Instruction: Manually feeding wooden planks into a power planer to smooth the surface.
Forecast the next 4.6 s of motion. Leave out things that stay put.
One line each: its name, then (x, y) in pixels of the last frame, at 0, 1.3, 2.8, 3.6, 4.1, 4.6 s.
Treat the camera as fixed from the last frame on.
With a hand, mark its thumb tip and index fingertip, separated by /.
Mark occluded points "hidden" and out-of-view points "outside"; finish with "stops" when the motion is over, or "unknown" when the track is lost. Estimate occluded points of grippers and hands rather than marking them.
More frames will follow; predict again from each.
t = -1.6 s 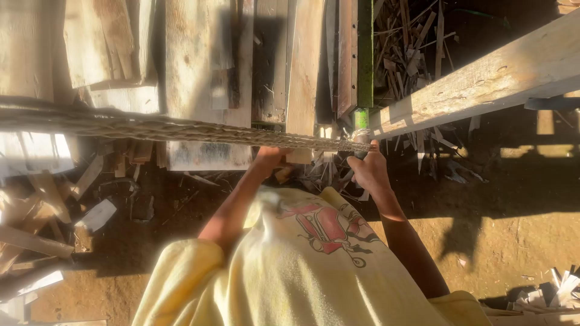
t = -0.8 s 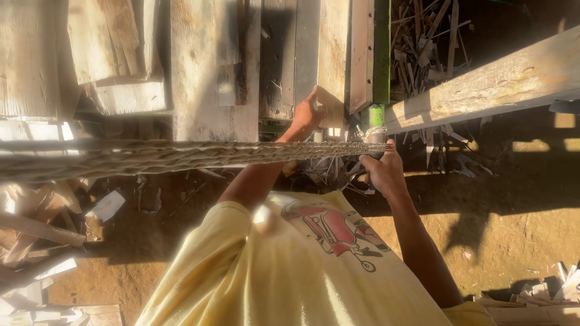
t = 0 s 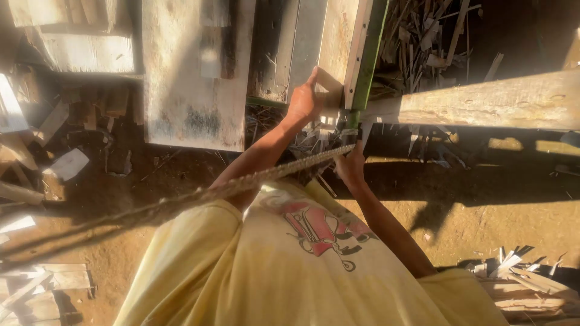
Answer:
green cutter lever with rusty blade: (361, 77) (367, 50) stops
long pale orange veneer strip: (338, 45) (267, 64) (239, 28) (235, 38) (257, 12) (239, 38)
thin wood sliver: hidden hidden outside (297, 35) (316, 29) (342, 21)
left hand: (319, 101)/(312, 68) (243, 162)/(251, 156) (185, 179)/(193, 172) (195, 176)/(197, 164) (227, 169)/(230, 163) (226, 170)/(209, 148)
right hand: (336, 153)/(347, 142) (280, 108)/(273, 109) (275, 8)/(276, 12) (277, 132)/(285, 133) (228, 124)/(243, 105) (237, 137)/(239, 124)

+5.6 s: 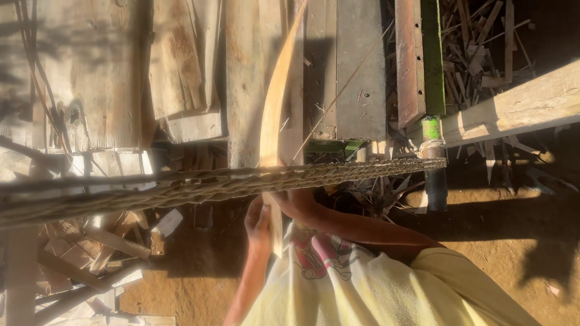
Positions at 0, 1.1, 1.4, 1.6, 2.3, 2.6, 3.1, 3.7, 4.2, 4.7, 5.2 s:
green cutter lever with rusty blade: (428, 86) (428, 86) (428, 86) (428, 86) (461, 73) (467, 71) (465, 66) (449, 62) (377, 106) stops
long pale orange veneer strip: (274, 109) (336, 89) (344, 86) (353, 89) (378, 62) (388, 67) (392, 46) (391, 30) (365, 36) (199, 146) hidden
thin wood sliver: (346, 86) (366, 111) (439, 199) (424, 189) hidden hidden hidden hidden hidden hidden hidden
left hand: (266, 207)/(268, 196) (324, 175)/(325, 167) (338, 182)/(339, 169) (349, 185)/(351, 169) (371, 136)/(372, 125) (384, 128)/(384, 120) (380, 113)/(374, 93) (384, 90)/(381, 86) (351, 113)/(353, 107) (260, 202)/(251, 190) (71, 207)/(55, 209)
right hand: (266, 186)/(272, 170) (368, 159)/(366, 158) (422, 225)/(421, 221) (419, 217)/(418, 213) (447, 169)/(457, 147) (452, 164)/(462, 143) (447, 158)/(455, 136) (430, 157)/(449, 138) (421, 164)/(408, 152) (300, 211)/(287, 195) (221, 221)/(216, 205)

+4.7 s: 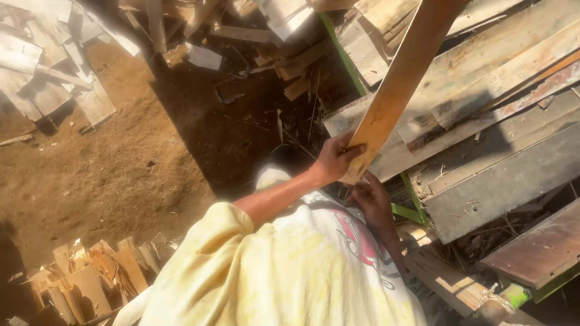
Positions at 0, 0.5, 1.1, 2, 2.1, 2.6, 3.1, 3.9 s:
green cutter lever with rusty blade: (548, 263) (548, 263) (548, 263) (548, 263) (548, 263) (548, 263) (454, 250) (463, 253)
orange veneer strip with dark stained end: (507, 72) (507, 72) (507, 72) (487, 57) (480, 62) (468, 93) (378, 86) (381, 92)
left hand: (362, 151)/(367, 137) outside (324, 94)/(330, 85) (359, 87)/(359, 77) (394, 76)/(392, 76) (433, 96)/(427, 99) (352, 95)/(349, 92) (380, 110)/(395, 78)
right hand: (357, 190)/(361, 170) (312, 118)/(320, 104) (364, 123)/(391, 120) (428, 111)/(434, 109) (398, 126)/(405, 121) (349, 161)/(348, 155) (424, 301)/(411, 270) (389, 273)/(415, 273)

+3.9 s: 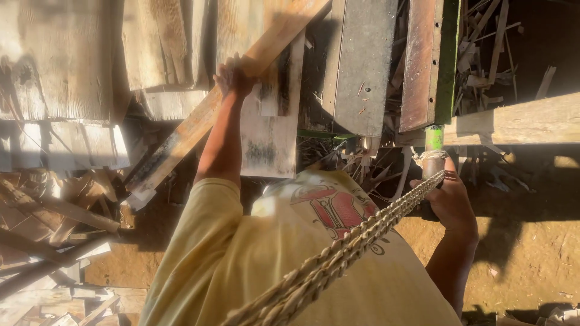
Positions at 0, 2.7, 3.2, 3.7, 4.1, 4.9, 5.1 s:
green cutter lever with rusty blade: (438, 91) (428, 112) (433, 112) (448, 120) (447, 125) (441, 110) (438, 70)
orange veneer strip with dark stained end: (240, 77) (278, 35) (227, 49) (287, 81) (310, 71) (285, 71) (263, 102)
left hand: (261, 81)/(235, 51) outside (174, 47)/(176, 40) (247, 84)/(211, 68) (289, 70)/(276, 63) (271, 64)/(261, 60) (263, 80)/(247, 66)
right hand: (412, 183)/(428, 154) (407, 184)/(419, 162) (396, 152)/(392, 146) (451, 186)/(438, 160) (429, 201)/(443, 174) (413, 186)/(417, 181) (433, 169)/(414, 157)

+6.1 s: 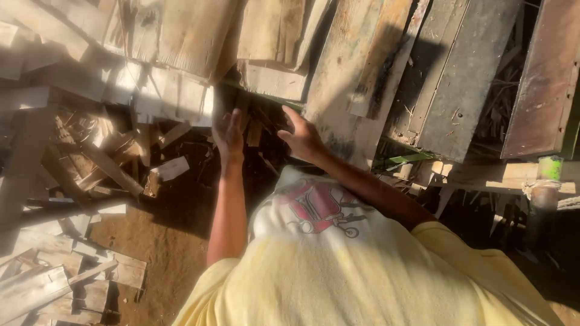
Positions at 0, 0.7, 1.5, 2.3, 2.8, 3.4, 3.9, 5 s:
green cutter lever with rusty blade: (555, 118) (555, 118) (555, 118) (555, 118) (543, 136) (548, 136) (531, 143) (551, 134)
orange veneer strip with bark edge: (382, 54) (437, 29) (497, 67) (535, 52) (427, 87) (430, 85) (401, 43) hidden
left hand: (236, 115)/(215, 104) (378, 99)/(357, 81) (382, 127)/(373, 118) (371, 107)/(366, 104) (373, 117)/(357, 86) (354, 113)/(353, 85) (353, 69)/(370, 47) unknown
right hand: (282, 135)/(286, 106) (399, 174)/(403, 166) (419, 145)/(408, 141) (405, 173)/(398, 163) (545, 217)/(507, 195) (505, 217)/(507, 200) (489, 214)/(495, 200) (483, 206)/(493, 196)

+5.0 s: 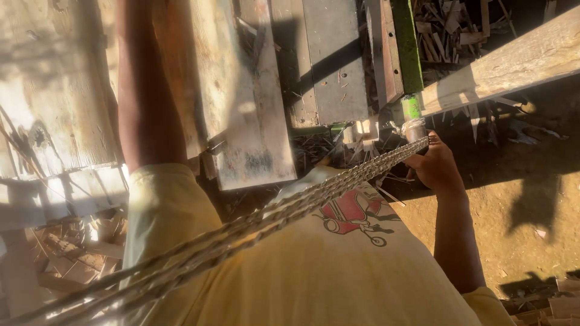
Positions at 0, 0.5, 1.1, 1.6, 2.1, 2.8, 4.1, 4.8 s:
green cutter lever with rusty blade: (405, 72) (410, 81) (410, 81) (410, 81) (410, 81) (410, 74) (429, 61) (381, 63)
orange veneer strip with bark edge: hidden hidden (244, 74) (270, 90) (279, 89) (216, 79) (265, 79) (108, 172)
right hand: (405, 157)/(415, 138) (387, 144)/(375, 130) (341, 133)/(339, 131) (327, 131)/(323, 142) (347, 136)/(342, 131) (432, 114)/(418, 104) (457, 136)/(432, 136) (196, 175)/(186, 157)

